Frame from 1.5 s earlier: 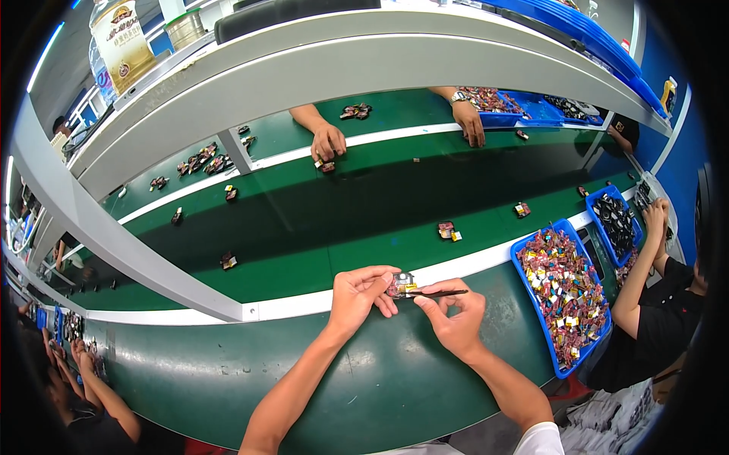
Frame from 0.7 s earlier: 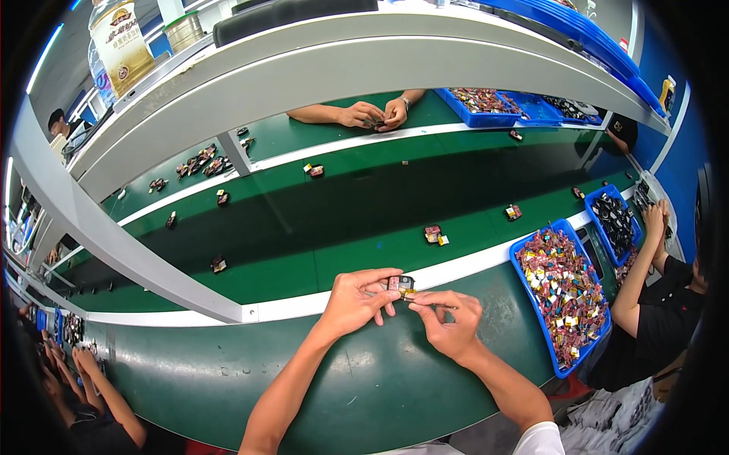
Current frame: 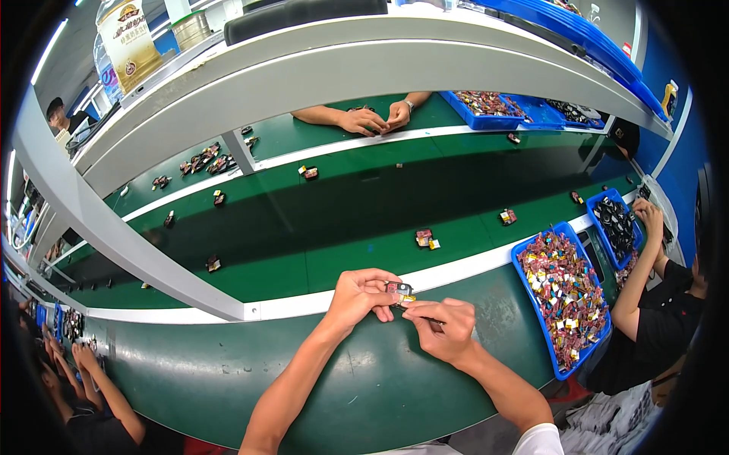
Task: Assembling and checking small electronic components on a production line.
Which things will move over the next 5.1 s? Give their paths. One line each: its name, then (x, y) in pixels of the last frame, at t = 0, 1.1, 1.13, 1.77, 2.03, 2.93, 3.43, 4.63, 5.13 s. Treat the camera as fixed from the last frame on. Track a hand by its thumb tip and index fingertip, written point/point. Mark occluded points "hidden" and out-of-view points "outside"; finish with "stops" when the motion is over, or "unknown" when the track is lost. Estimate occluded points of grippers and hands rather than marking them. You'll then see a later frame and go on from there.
black tweezers: (427, 317) (434, 298) (432, 297) (423, 301) (421, 301) (442, 284) (429, 296) stops
small black electronic module with battery: (400, 292) (335, 265) (327, 262) (247, 266) stops
small black electronic module with battery: (425, 239) (425, 239) (425, 239) (395, 245) (387, 254) (379, 294) (382, 292) (390, 295) (389, 293)
left hand: (397, 294)/(399, 283) (349, 259)/(345, 250) (340, 257)/(335, 248) (396, 238)/(394, 232) (387, 245)/(380, 242) (387, 280)/(387, 280) (382, 288)/(384, 288) (392, 297)/(393, 289) (389, 293)/(389, 287)
right hand: (413, 311)/(414, 313) (422, 298)/(427, 297) (420, 298)/(425, 297) (412, 302)/(418, 299) (409, 304)/(415, 300) (440, 285)/(447, 278) (422, 301)/(429, 293) stops

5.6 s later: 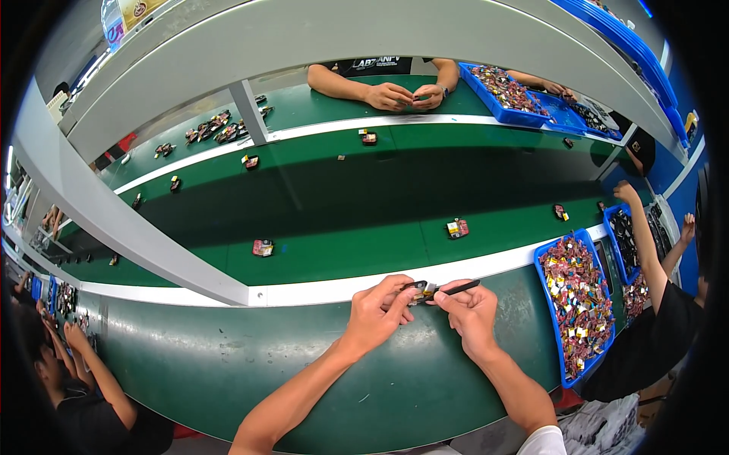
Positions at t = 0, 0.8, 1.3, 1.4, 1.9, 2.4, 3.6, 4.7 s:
black tweezers: (448, 292) (450, 298) (453, 296) (452, 296) (452, 297) (450, 308) (450, 296) (437, 305)
small black electronic module with battery: (418, 292) (428, 295) (436, 292) (436, 292) (442, 291) (447, 295) (270, 232) (270, 232)
small black electronic module with battery: (458, 229) (458, 229) (458, 229) (458, 229) (458, 229) (458, 229) (458, 229) (408, 247)
left hand: (412, 291)/(412, 283) (409, 290)/(415, 285) (411, 288)/(417, 283) (411, 288)/(416, 283) (411, 286)/(417, 284) (412, 288)/(418, 286) (327, 213)/(315, 213) (362, 237)/(354, 253)
right hand: (439, 294)/(442, 290) (438, 302)/(445, 296) (439, 299)/(445, 292) (439, 299)/(445, 292) (439, 302)/(446, 295) (437, 308)/(441, 305) (438, 298)/(444, 293) (425, 304)/(431, 301)

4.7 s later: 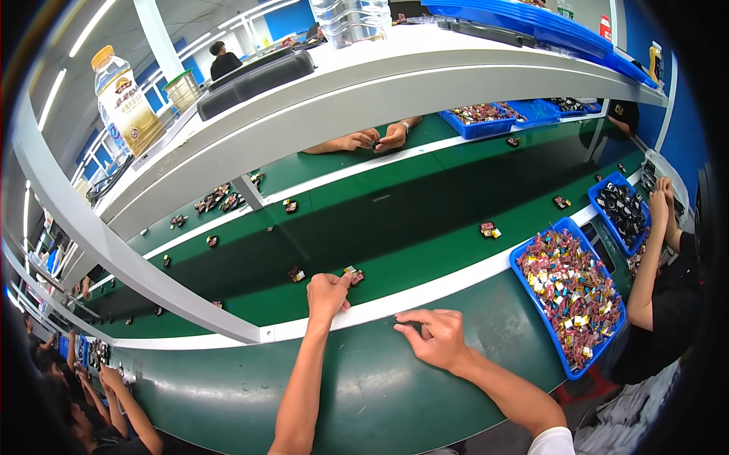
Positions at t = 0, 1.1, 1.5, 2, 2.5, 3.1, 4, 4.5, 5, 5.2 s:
black tweezers: (412, 323) (432, 304) (433, 304) (433, 304) (433, 304) (432, 311) (432, 314) (428, 315) (428, 322) (426, 325)
small black electronic module with battery: (353, 276) (363, 305) (365, 307) (373, 311) (374, 311) stops
left hand: (348, 274)/(345, 289) (390, 303)/(394, 303) (395, 304)/(397, 304) (399, 307)/(402, 305) (397, 305)/(401, 307) (395, 310)/(405, 305) (397, 311)/(404, 306) (394, 310)/(403, 304) (398, 313)/(404, 305) (399, 315)/(404, 307)
right hand: (401, 324)/(404, 320) (423, 309)/(428, 301) (425, 309)/(429, 303) (424, 311)/(428, 304) (422, 313)/(426, 307) (420, 316)/(424, 312) (419, 318)/(424, 313) (417, 319)/(421, 313) (415, 323)/(419, 322) (416, 325)/(416, 325)

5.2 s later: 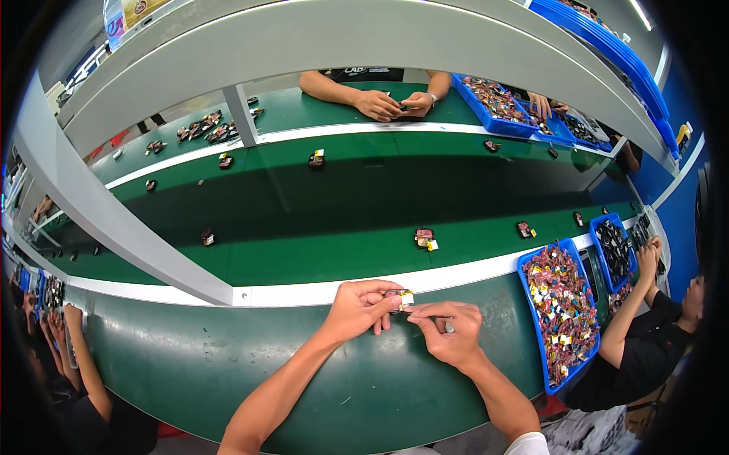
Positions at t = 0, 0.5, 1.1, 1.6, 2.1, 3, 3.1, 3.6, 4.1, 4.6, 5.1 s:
black tweezers: (431, 316) (430, 320) (423, 316) (438, 294) (432, 294) (430, 296) (429, 296) (437, 291) stops
small black electronic module with battery: (400, 299) (401, 299) (400, 299) (329, 212) (301, 228) stops
small black electronic module with battery: (425, 239) (425, 239) (425, 239) (425, 239) (400, 253) (409, 291) (408, 291) (412, 292) stops
left hand: (398, 299)/(403, 291) (400, 302)/(404, 293) (387, 297)/(390, 289) (341, 210)/(335, 203) (380, 244)/(372, 240) (392, 278)/(388, 281) (392, 279)/(388, 281) (399, 281)/(395, 283) (402, 284)/(397, 281) (399, 282)/(404, 280) (400, 283)/(405, 281)
right hand: (418, 314)/(420, 315) (416, 316)/(417, 319) (409, 314)/(412, 314) (426, 295)/(431, 294) (421, 298)/(426, 292) (421, 301)/(427, 294) (421, 302)/(427, 295) (426, 297)/(430, 291) stops

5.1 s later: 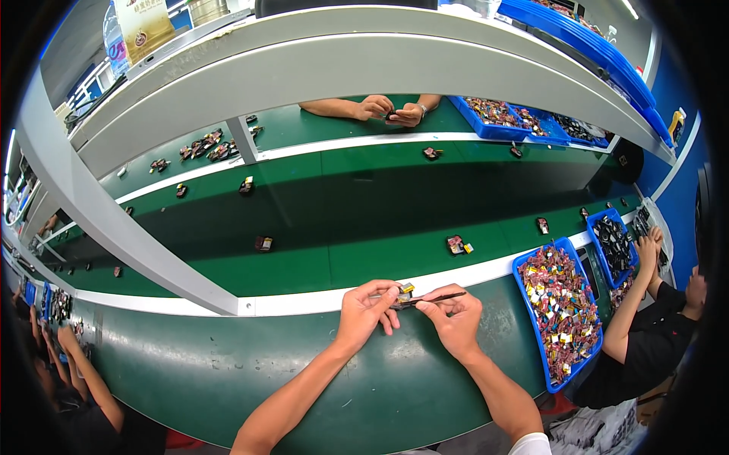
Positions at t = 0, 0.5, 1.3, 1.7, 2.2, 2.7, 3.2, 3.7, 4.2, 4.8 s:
black tweezers: (433, 298) (433, 299) (430, 301) (428, 309) (425, 318) (424, 320) (422, 316) (422, 319) (428, 303) (426, 302)
small black electronic module with battery: (402, 295) (406, 296) (401, 294) (400, 294) (402, 298) (401, 300) (401, 302) (403, 307) (312, 230) (289, 239)
small black electronic module with battery: (458, 245) (458, 245) (458, 245) (458, 245) (458, 245) (458, 245) (458, 245) (458, 245) (458, 245) (389, 271)
left hand: (395, 289)/(401, 288) (398, 295)/(403, 287) (393, 292)/(400, 283) (393, 293)/(400, 284) (397, 298)/(402, 286) (398, 297)/(400, 291) (393, 292)/(400, 291) (393, 295)/(395, 294) (305, 219)/(297, 220) (371, 257)/(362, 258)
right hand: (420, 302)/(426, 297) (422, 302)/(427, 297) (419, 304)/(425, 297) (414, 311)/(420, 306) (414, 314)/(417, 315) (414, 316)/(413, 318) (413, 314)/(415, 315) (411, 316)/(411, 316) (418, 304)/(422, 298) (414, 305)/(418, 300)

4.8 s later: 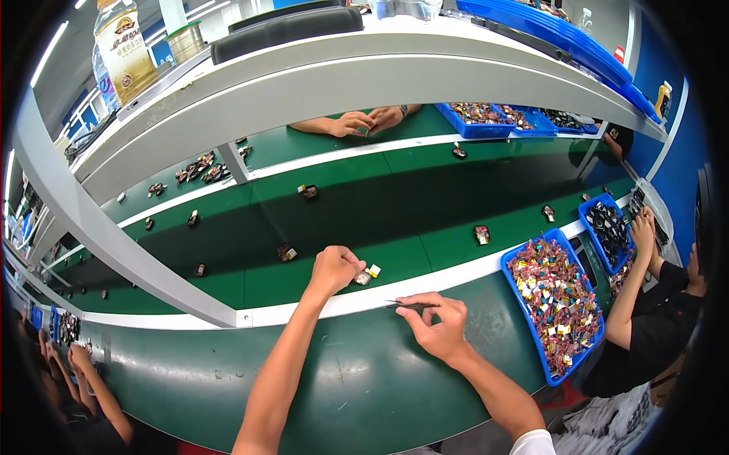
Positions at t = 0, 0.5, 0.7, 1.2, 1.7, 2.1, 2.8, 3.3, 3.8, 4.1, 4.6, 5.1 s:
small black electronic module with battery: (363, 275) (372, 300) stops
left hand: (361, 265)/(352, 266) (376, 294)/(378, 295) (380, 298)/(379, 296) (384, 301)/(381, 298) (386, 304)/(382, 298) (385, 302)/(382, 297) (378, 298)/(384, 296) stops

